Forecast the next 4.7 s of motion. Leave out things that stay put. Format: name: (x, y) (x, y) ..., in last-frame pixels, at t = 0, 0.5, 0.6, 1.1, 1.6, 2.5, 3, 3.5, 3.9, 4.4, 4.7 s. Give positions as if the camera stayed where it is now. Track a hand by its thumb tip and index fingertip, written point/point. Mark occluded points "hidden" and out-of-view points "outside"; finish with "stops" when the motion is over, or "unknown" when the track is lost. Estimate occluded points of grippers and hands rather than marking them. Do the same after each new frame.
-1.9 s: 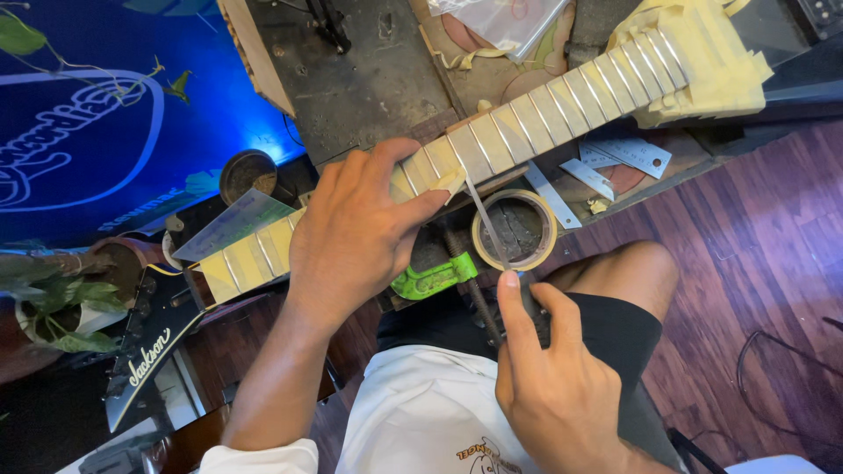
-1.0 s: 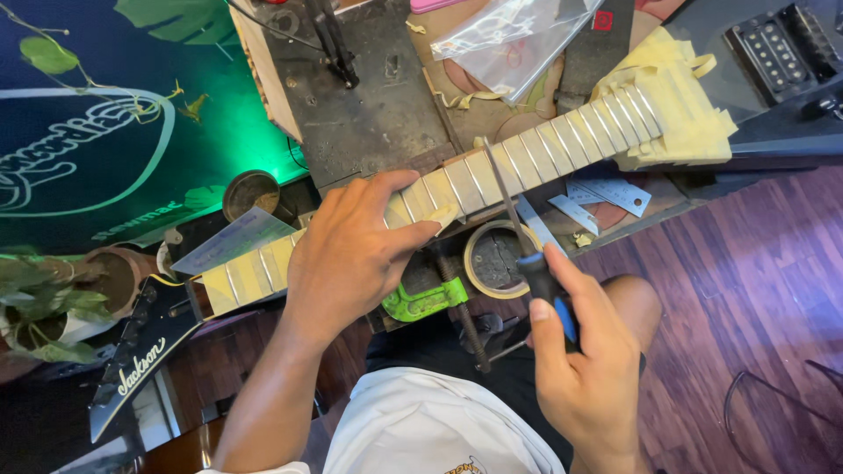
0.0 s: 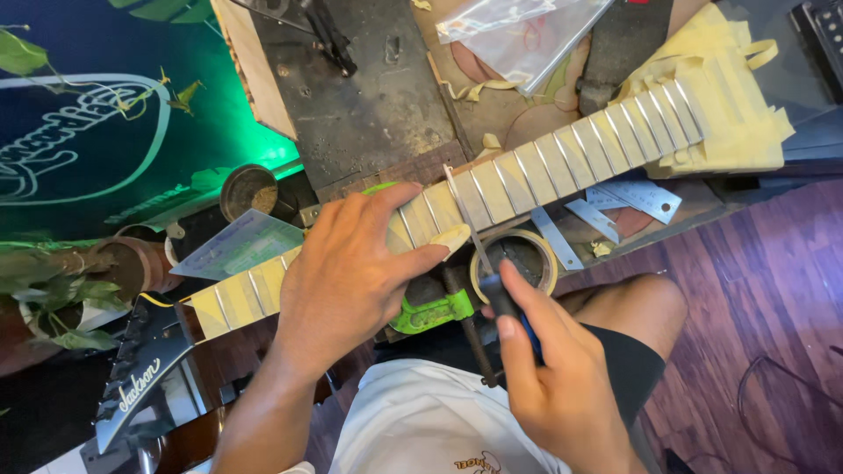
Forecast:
metal file with black and blue handle: (489, 273) (477, 246) (501, 271) (510, 342) (503, 309) (603, 370) (598, 354) (547, 266) (563, 265) stops
left hand: (394, 265)/(442, 253) (425, 253)/(428, 249) (428, 258)/(417, 245) (397, 267)/(437, 254) (399, 268)/(440, 252) (421, 257)/(429, 256) (427, 259)/(435, 212) (449, 278)/(452, 236) (443, 275)/(447, 226) stops
right hand: (510, 323)/(507, 267) (495, 296)/(493, 236) (522, 323)/(520, 263) (530, 398)/(527, 336) (529, 363)/(525, 297) (606, 441)/(638, 365) (542, 379)/(576, 353) (495, 260)/(497, 252) (501, 252)/(493, 266) (503, 251)/(502, 257) (506, 255)/(501, 270)

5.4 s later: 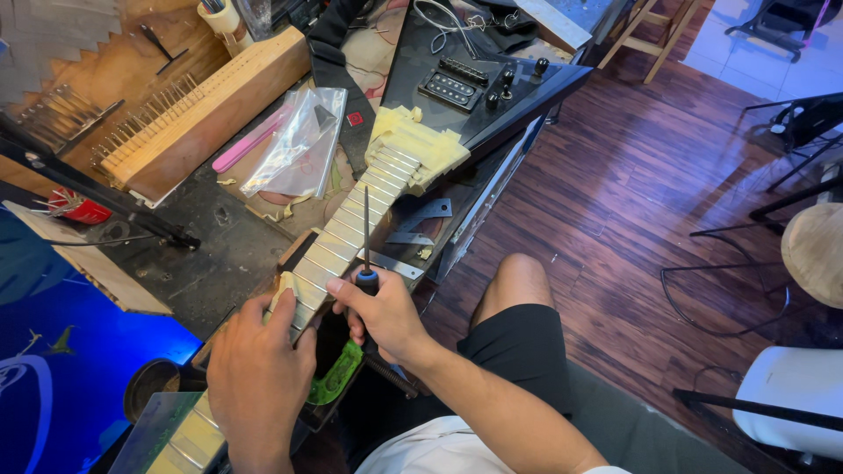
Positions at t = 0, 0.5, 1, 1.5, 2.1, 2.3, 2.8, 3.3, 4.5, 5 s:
metal file with black and blue handle: (367, 270) (366, 263) (337, 293) (258, 256) (300, 237) (367, 258) (433, 271) (411, 339) (350, 264) (355, 267)
strip of masking tape: (315, 274) (315, 274) (315, 274) (314, 271) (313, 267) (312, 265) (377, 279) (348, 339) (298, 275) (299, 276)
left hand: (308, 331)/(290, 293) (309, 335)/(289, 295) (309, 338)/(288, 305) (307, 337)/(287, 300) (310, 331)/(278, 301) (301, 330)/(260, 287) (321, 326)/(291, 304) (318, 344)/(302, 321) (266, 261)/(240, 242) (269, 268)/(251, 248)
right hand: (329, 282)/(344, 298) (327, 275)/(338, 291) (338, 293)/(328, 286) (288, 256)/(279, 251) (287, 246)/(294, 245) (332, 274)/(330, 278) (386, 296)/(387, 284) (369, 356)/(364, 356) (313, 287)/(316, 285) (319, 287)/(320, 279)

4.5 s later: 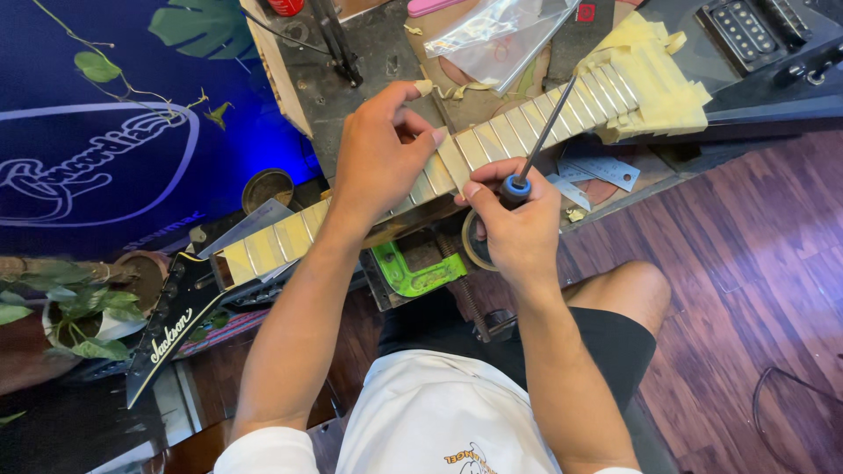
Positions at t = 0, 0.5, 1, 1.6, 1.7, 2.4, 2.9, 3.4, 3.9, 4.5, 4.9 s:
metal file with black and blue handle: (520, 180) (518, 185) (524, 185) (523, 187) (522, 187) (545, 80) (500, 31) (646, 139) (699, 242) (669, 253) (648, 223)
strip of masking tape: (453, 162) (456, 162) (457, 166) (457, 164) (457, 165) (453, 158) (456, 165) (457, 163) (461, 171) stops
left hand: (439, 131)/(424, 97) (436, 139)/(429, 109) (442, 136)/(422, 101) (441, 133)/(420, 96) (441, 133)/(422, 94) (443, 129)/(415, 87) (431, 122)/(415, 86) (438, 120)/(416, 90) (464, 147)/(456, 125) (463, 170)/(474, 152) (467, 169)/(475, 147)
right hand: (470, 183)/(475, 182) (472, 185)/(477, 178) (470, 186)/(481, 184) (469, 186)/(481, 186) (469, 188)/(482, 186) (496, 140)/(465, 72) (463, 87)/(441, 27) (575, 180)/(566, 92) (632, 243)/(632, 205) (608, 253)/(607, 220) (616, 215)/(615, 204)

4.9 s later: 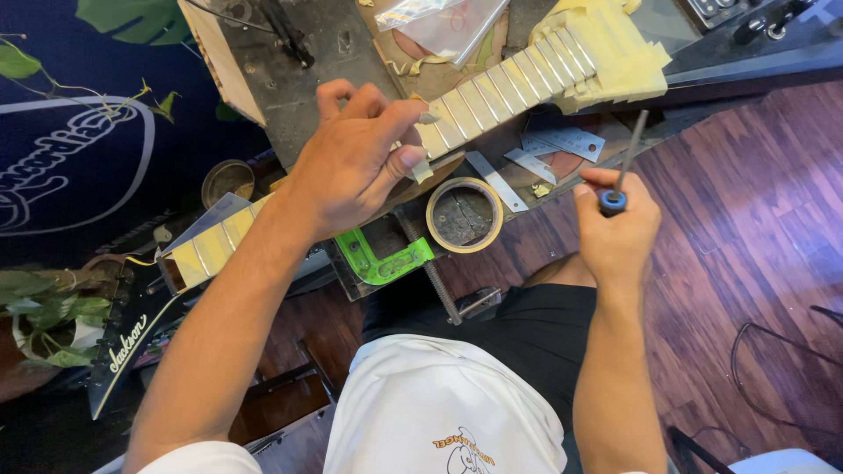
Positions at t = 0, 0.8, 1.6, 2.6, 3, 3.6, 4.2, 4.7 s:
metal file with black and blue handle: (615, 194) (625, 196) (474, 142) (458, 188) (505, 175) (461, 141) (470, 200) (509, 187)
strip of masking tape: (416, 158) (408, 153) (409, 152) (406, 141) (408, 146) (409, 151) (407, 143) (397, 134)
small angled steel blade: (531, 163) (561, 158) (410, 133) (416, 157) (435, 149) (404, 127) (429, 175) (442, 173)
left hand: (419, 150)/(427, 125) (410, 114)/(404, 86) (397, 109)/(377, 82) (395, 111)/(379, 80) (396, 110)/(374, 78) (396, 109)/(374, 78) (395, 109)/(373, 78) (392, 164)/(413, 147)
right hand: (583, 188)/(582, 176) (565, 185)/(579, 163) (430, 144)/(427, 130) (442, 181)/(423, 161) (460, 162)/(451, 149) (427, 139)/(421, 122) (454, 193)/(431, 175) (467, 185)/(457, 169)

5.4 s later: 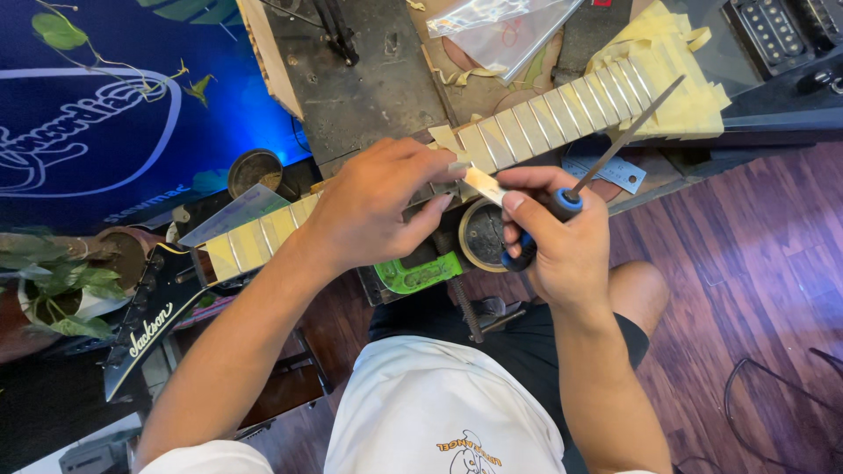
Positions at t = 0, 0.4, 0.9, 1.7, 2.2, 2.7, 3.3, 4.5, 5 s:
metal file with black and blue handle: (573, 194) (564, 137) (683, 240) (554, 206) (453, 155) (697, 93) (767, 38) (607, 181) (576, 190)
strip of masking tape: (449, 149) (449, 149) (449, 149) (449, 149) (436, 148) (561, 98) (703, 43) (544, 179) (525, 180)
small angled steel blade: (486, 186) (473, 134) (595, 201) stops
left hand: (446, 196)/(455, 174) (448, 155)/(445, 104) (402, 60)/(405, 19) (307, 181)/(271, 186) (281, 170)/(236, 145) (291, 183)/(258, 164) (298, 177)/(281, 142) (531, 183)/(551, 162) (493, 170)/(508, 158)
right hand: (507, 196)/(502, 179) (495, 143)/(494, 133) (616, 219)/(615, 212) (525, 196)/(525, 169) (474, 188)/(424, 124) (637, 106)/(653, 39) (715, 45)/(725, 65) (556, 197)/(554, 190) (533, 208)/(536, 201)

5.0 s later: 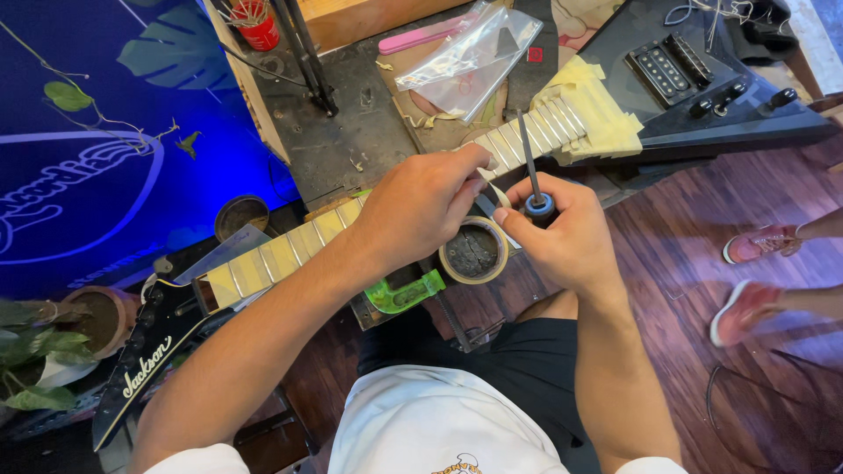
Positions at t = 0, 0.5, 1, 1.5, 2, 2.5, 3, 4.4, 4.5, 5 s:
metal file with black and blue handle: (537, 198) (522, 198) (532, 190) (538, 211) (520, 205) (501, 204) stops
strip of masking tape: (495, 188) (476, 199) (481, 201) (467, 201) (453, 190) (441, 184) stops
left hand: (469, 183)/(480, 172) (466, 192)/(477, 164) (463, 198)/(477, 165) (458, 193)/(475, 161) (434, 166)/(450, 139) (426, 154)/(421, 128) (435, 148)/(414, 128) stops
right hand: (505, 216)/(507, 210) (478, 217)/(487, 201) (500, 205)/(486, 188) (492, 224)/(481, 217) (466, 212)/(471, 202) (458, 203)/(462, 198) (460, 201)/(471, 200) stops

